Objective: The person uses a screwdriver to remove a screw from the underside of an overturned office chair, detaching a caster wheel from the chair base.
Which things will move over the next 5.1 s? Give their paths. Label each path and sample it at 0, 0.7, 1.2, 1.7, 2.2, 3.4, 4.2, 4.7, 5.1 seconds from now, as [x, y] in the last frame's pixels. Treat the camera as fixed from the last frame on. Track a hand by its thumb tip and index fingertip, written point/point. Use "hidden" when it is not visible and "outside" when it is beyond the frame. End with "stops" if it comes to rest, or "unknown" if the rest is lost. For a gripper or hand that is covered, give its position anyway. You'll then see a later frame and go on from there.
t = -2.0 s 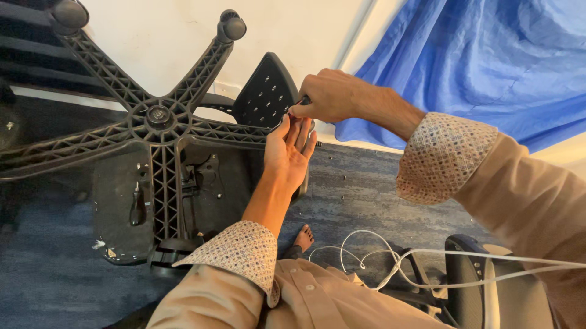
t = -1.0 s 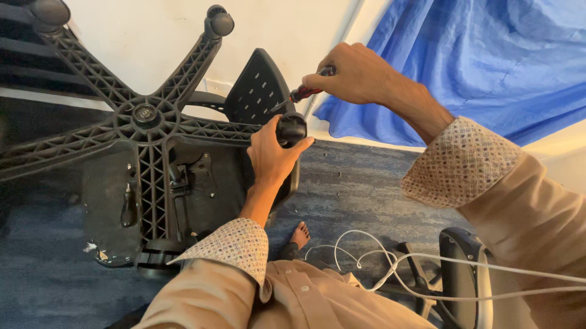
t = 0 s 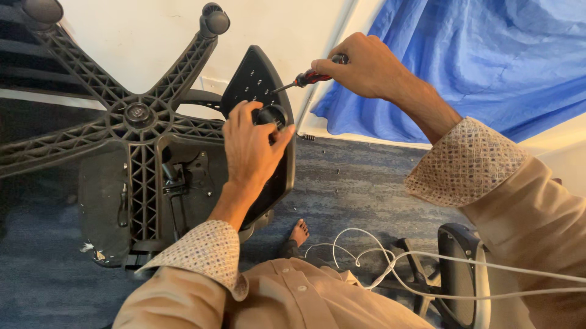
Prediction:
red and black screwdriver: [309, 78] [315, 81] [316, 79] [334, 97] [339, 140] [341, 158] [333, 160] [330, 157] [328, 163]
black caster wheel: [270, 118] [286, 122] [282, 121] [288, 129] [284, 138] [285, 153] [287, 149] [281, 148] [282, 151]
left hand: [292, 133]/[276, 139] [284, 123]/[264, 122] [277, 123]/[261, 132] [278, 120]/[279, 115] [272, 129]/[288, 125] [295, 173]/[288, 137] [295, 171]/[290, 134] [291, 170]/[283, 136] [289, 170]/[284, 135]
right hand: [316, 66]/[331, 73] [323, 68]/[340, 81] [325, 67]/[343, 79] [352, 89]/[358, 99] [356, 139]/[356, 140] [348, 168]/[337, 150] [335, 167]/[337, 169] [338, 172]/[331, 151] [323, 161]/[322, 176]

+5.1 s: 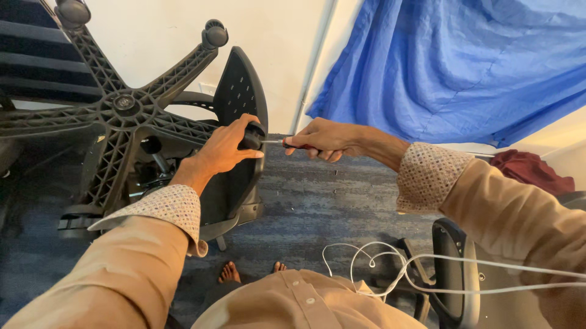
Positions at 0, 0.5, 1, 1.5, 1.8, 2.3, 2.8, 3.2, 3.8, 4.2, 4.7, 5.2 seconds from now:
red and black screwdriver: [293, 143] [292, 136] [291, 137] [291, 141] [285, 138] [289, 141] [295, 142] [284, 142] [283, 143] [292, 144] [293, 144] [281, 139]
black caster wheel: [254, 136] [254, 132] [257, 134] [255, 132] [249, 132] [252, 134] [253, 133] [250, 132] [249, 133] [252, 132] [251, 131] [238, 133]
left hand: [262, 154]/[256, 121] [264, 149]/[252, 117] [264, 151]/[255, 120] [260, 151]/[254, 119] [257, 152]/[250, 120] [258, 153]/[253, 121] [260, 153]/[256, 119] [267, 149]/[254, 111] [266, 149]/[253, 112] [266, 148]/[253, 115] [263, 134]/[256, 117] [245, 148]/[241, 134]
right hand: [284, 139]/[291, 158] [295, 144]/[288, 130] [293, 142]/[299, 133] [289, 134]/[296, 157] [301, 152]/[294, 130] [292, 143]/[295, 133] [295, 135]/[296, 159] [291, 155]/[288, 133] [292, 155]/[291, 136] [289, 137]/[287, 157] [290, 138]/[289, 160] [297, 153]/[290, 133]

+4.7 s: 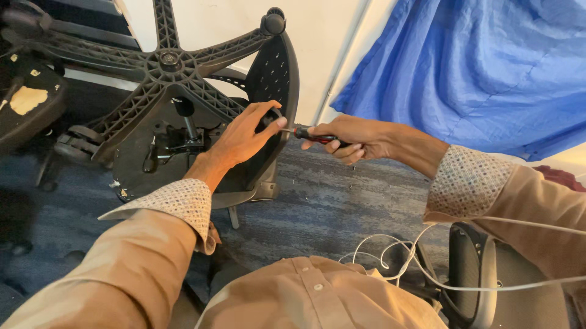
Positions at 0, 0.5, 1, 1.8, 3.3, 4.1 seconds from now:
red and black screwdriver: [312, 136] [301, 130] [306, 131] [297, 129] [304, 130] [306, 135]
black caster wheel: [271, 119] [259, 120] stops
left hand: [283, 123]/[278, 105] [263, 136]/[261, 121] [267, 138]/[264, 120] [266, 116]/[250, 114] [266, 132]/[264, 123] [267, 133]/[270, 125]
right hand: [310, 129]/[306, 152] [315, 145]/[311, 125] [308, 141]/[310, 127] [310, 142]/[303, 123] [309, 140]/[297, 125] [300, 130]/[293, 147]

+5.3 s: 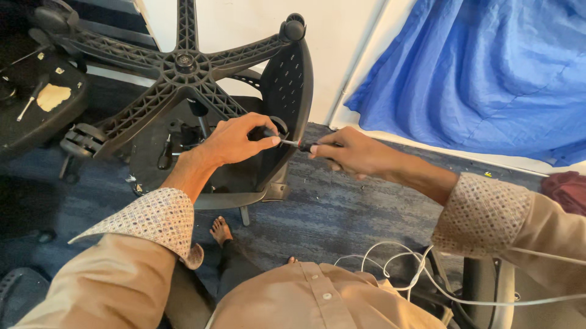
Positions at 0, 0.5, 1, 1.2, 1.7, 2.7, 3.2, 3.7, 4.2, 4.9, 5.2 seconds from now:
red and black screwdriver: [308, 147] [303, 147] [305, 144] [302, 145] [301, 143] [312, 152] [308, 151] [300, 153] [305, 159] [300, 157] [294, 155]
black caster wheel: [268, 132] [266, 132] [264, 131] [263, 131] [264, 130] [264, 133] [268, 135] [269, 137] [277, 141] [275, 137] [271, 132]
left hand: [276, 142]/[273, 135] [274, 143]/[271, 136] [273, 142]/[269, 135] [272, 143]/[266, 136] [273, 140]/[270, 135] [273, 146]/[269, 136] [277, 149]/[272, 138] [276, 150]/[263, 121] [279, 158]/[281, 123] [276, 157]/[278, 122] [264, 129]/[269, 116]
right hand: [319, 152]/[318, 162] [315, 161]/[317, 144] [307, 152]/[307, 139] [317, 161]/[315, 142] [311, 145]/[317, 150] [311, 150]/[310, 160] [309, 157]/[310, 151] [316, 172]/[310, 145] [312, 166]/[311, 162] [300, 165]/[304, 155] [294, 165]/[302, 159]

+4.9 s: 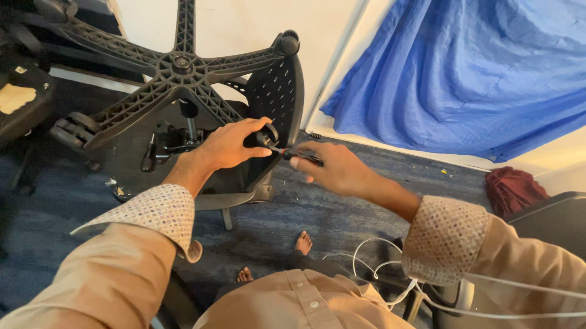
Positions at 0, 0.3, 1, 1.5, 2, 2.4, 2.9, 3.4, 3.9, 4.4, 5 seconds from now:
red and black screwdriver: [293, 154] [287, 153] [277, 149] [276, 154] [280, 153] [289, 158] [281, 153] [279, 156] [281, 153] [281, 150] [284, 148]
black caster wheel: [265, 136] [261, 131] [256, 131] [257, 136] [261, 136] [260, 137] [260, 137] [256, 139] [252, 131] stops
left hand: [267, 155]/[268, 122] [256, 128]/[258, 116] [251, 121]/[257, 124] [256, 123]/[256, 128] [258, 124]/[257, 131] [259, 125]/[262, 126] [262, 126]/[260, 127] [261, 145]/[264, 128] [265, 140]/[277, 145] [267, 143]/[281, 143] [271, 140]/[283, 138]
right hand: [295, 162]/[296, 153] [288, 162]/[293, 157] [284, 155]/[284, 165] [286, 173]/[292, 154] [290, 157]/[289, 160] [285, 155]/[284, 163] [282, 164]/[287, 149] [292, 176]/[289, 155] [280, 151]/[285, 169] [283, 149]/[299, 169] [288, 156]/[299, 164]

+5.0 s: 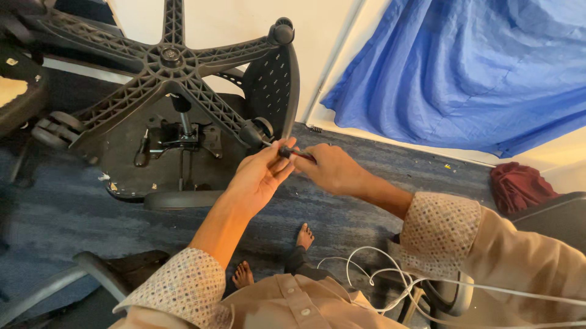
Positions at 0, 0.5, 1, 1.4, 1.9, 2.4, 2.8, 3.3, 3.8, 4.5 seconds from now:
red and black screwdriver: [288, 152] [288, 161] [290, 157] [292, 158] [297, 161] [295, 157] [300, 159] [301, 153] stops
left hand: [275, 143]/[287, 141] [282, 151]/[282, 161] [281, 150]/[287, 155] [278, 151]/[289, 148] [285, 147]/[291, 154] [287, 145]/[286, 158] [289, 144]/[290, 147] [288, 143]/[292, 138] [290, 133]/[294, 142] [288, 138]/[295, 142]
right hand: [293, 161]/[303, 168] [300, 179]/[310, 167] [290, 166]/[307, 168] [298, 154]/[296, 181] [294, 170]/[309, 166] [301, 179]/[307, 156] [297, 146]/[300, 176] [298, 144]/[308, 169] [298, 163]/[313, 151] [299, 162]/[311, 157]

